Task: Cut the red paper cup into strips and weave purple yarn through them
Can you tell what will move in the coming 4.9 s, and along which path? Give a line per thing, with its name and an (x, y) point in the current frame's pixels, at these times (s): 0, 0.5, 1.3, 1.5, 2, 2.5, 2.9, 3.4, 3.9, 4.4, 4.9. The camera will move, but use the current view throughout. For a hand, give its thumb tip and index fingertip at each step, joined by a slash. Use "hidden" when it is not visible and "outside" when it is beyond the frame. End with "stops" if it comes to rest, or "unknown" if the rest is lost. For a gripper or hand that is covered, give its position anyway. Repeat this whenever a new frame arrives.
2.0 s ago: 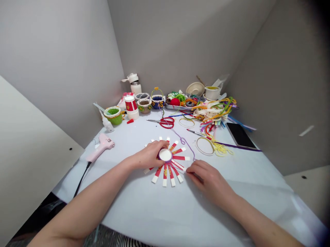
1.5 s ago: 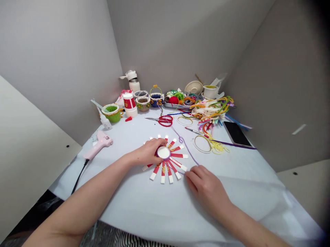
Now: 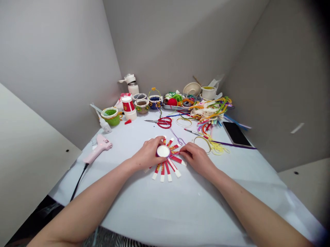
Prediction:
red paper cup cut into strips: (163, 152) (162, 158) (163, 157) (163, 157) (163, 157) (159, 157) (158, 157) (159, 158) (161, 154) (162, 155) (155, 153)
purple yarn: (181, 141) (188, 149) (178, 139) (178, 139) (178, 141) (185, 147) (184, 146) (177, 140) stops
left hand: (165, 159)/(166, 140) (162, 164)/(168, 146) (162, 164)/(168, 146) (162, 163)/(167, 143) (165, 163)/(168, 145) (157, 164)/(167, 148) (157, 164)/(166, 149) (157, 164)/(167, 150) (159, 160)/(166, 145) (165, 161)/(166, 146) (154, 158)/(161, 148)
right hand: (181, 152)/(181, 155) (187, 180)/(182, 182) (179, 151)/(180, 154) (179, 152)/(180, 155) (180, 153)/(180, 155) (187, 171)/(182, 175) (188, 167)/(185, 170) (175, 149)/(176, 152) (176, 149)/(177, 152) (176, 149)/(177, 152) (177, 164)/(174, 168)

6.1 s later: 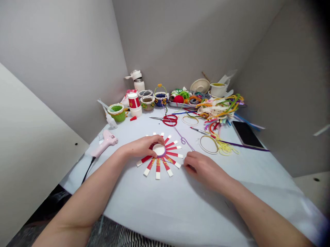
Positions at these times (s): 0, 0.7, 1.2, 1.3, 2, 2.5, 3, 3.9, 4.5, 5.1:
red paper cup cut into strips: (159, 151) (163, 154) (165, 152) (164, 153) (163, 155) (162, 154) (162, 154) (165, 154) (161, 153) (161, 152)
left hand: (156, 156)/(165, 147) (159, 159)/(170, 146) (167, 158)/(166, 148) (167, 158)/(168, 150) (163, 160)/(168, 153) (157, 160)/(169, 151) (157, 160)/(169, 152) (167, 162)/(171, 145) (157, 157)/(168, 148) (157, 158)/(167, 149)
right hand: (188, 165)/(187, 171) (180, 150)/(183, 154) (180, 150)/(183, 154) (181, 150)/(183, 154) (184, 154)/(184, 156) (187, 175)/(186, 184) (187, 162)/(183, 165) (181, 151)/(182, 154) (183, 167)/(180, 172) (188, 166)/(189, 173)

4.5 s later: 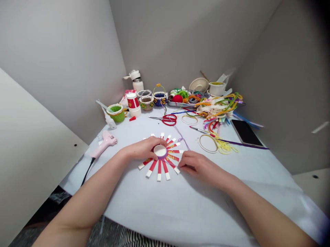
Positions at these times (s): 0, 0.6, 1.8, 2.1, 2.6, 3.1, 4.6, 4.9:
left hand: (156, 157)/(167, 148) (157, 158)/(167, 148) (164, 159)/(170, 145) (160, 159)/(169, 148) (157, 159)/(165, 150) (158, 161)/(168, 154) (161, 162)/(169, 149) (162, 162)/(169, 148)
right hand: (182, 166)/(180, 171) (188, 165)/(189, 172) (181, 150)/(182, 154) (186, 154)/(183, 157) (190, 175)/(188, 182) (182, 151)/(184, 156) (189, 177)/(191, 185) (188, 160)/(189, 164)

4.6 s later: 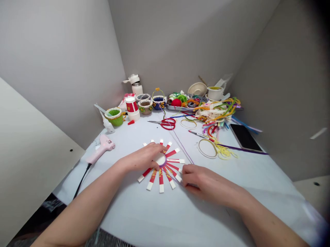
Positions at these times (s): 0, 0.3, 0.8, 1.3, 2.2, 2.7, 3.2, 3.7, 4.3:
purple yarn: (185, 152) (186, 143) (182, 140) (186, 143) (183, 151) (183, 143) (182, 141) stops
left hand: (160, 168)/(168, 154) (160, 168)/(168, 153) (161, 169)/(171, 156) (166, 167)/(165, 150) (157, 166)/(164, 158) (158, 167)/(165, 157) (161, 169)/(170, 148) (157, 162)/(159, 153) (167, 167)/(162, 152)
right hand: (188, 184)/(190, 192) (187, 166)/(188, 170) (176, 155)/(181, 160) (177, 155)/(180, 159) (185, 181)/(185, 189) (183, 166)/(185, 171) (179, 155)/(182, 159) stops

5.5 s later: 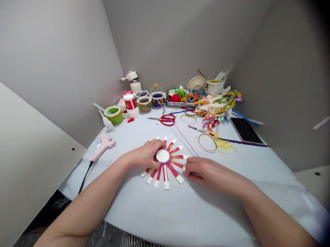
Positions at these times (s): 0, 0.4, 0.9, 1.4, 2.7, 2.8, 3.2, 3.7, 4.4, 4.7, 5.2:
red paper cup cut into strips: (163, 157) (164, 158) (164, 160) (165, 160) (158, 153) (158, 153) (158, 153) (158, 153) (161, 157) (161, 157) (164, 157)
purple yarn: hidden (193, 142) (196, 144) (192, 137) (189, 136) (189, 137) (185, 140) (185, 145) (182, 135) (181, 134) (188, 139)
left hand: (160, 164)/(167, 153) (160, 164)/(166, 155) (159, 167)/(168, 157) (161, 166)/(168, 157) (154, 156)/(165, 150) (153, 156)/(165, 150) (151, 157)/(165, 151) (151, 157)/(165, 150) (153, 161)/(169, 156) (154, 161)/(171, 155) (165, 168)/(173, 150)

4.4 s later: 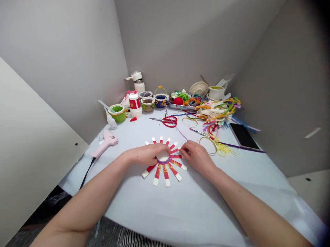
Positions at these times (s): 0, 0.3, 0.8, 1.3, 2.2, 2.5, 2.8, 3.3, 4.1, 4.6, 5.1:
purple yarn: (184, 137) (183, 136) (190, 141) hidden hidden (193, 150) (188, 149) (187, 149) (185, 145) hidden hidden
left hand: (155, 160)/(171, 156) (156, 160)/(173, 156) (166, 168)/(175, 151) (169, 170)/(175, 153) (170, 169)/(177, 152) (169, 169)/(178, 151) (170, 170)/(178, 151) (170, 170)/(177, 151) (171, 171)/(177, 152) (169, 169)/(178, 152) (169, 169)/(177, 151)
right hand: (181, 151)/(182, 155) (181, 151)/(180, 153) (181, 121)/(180, 119) unknown

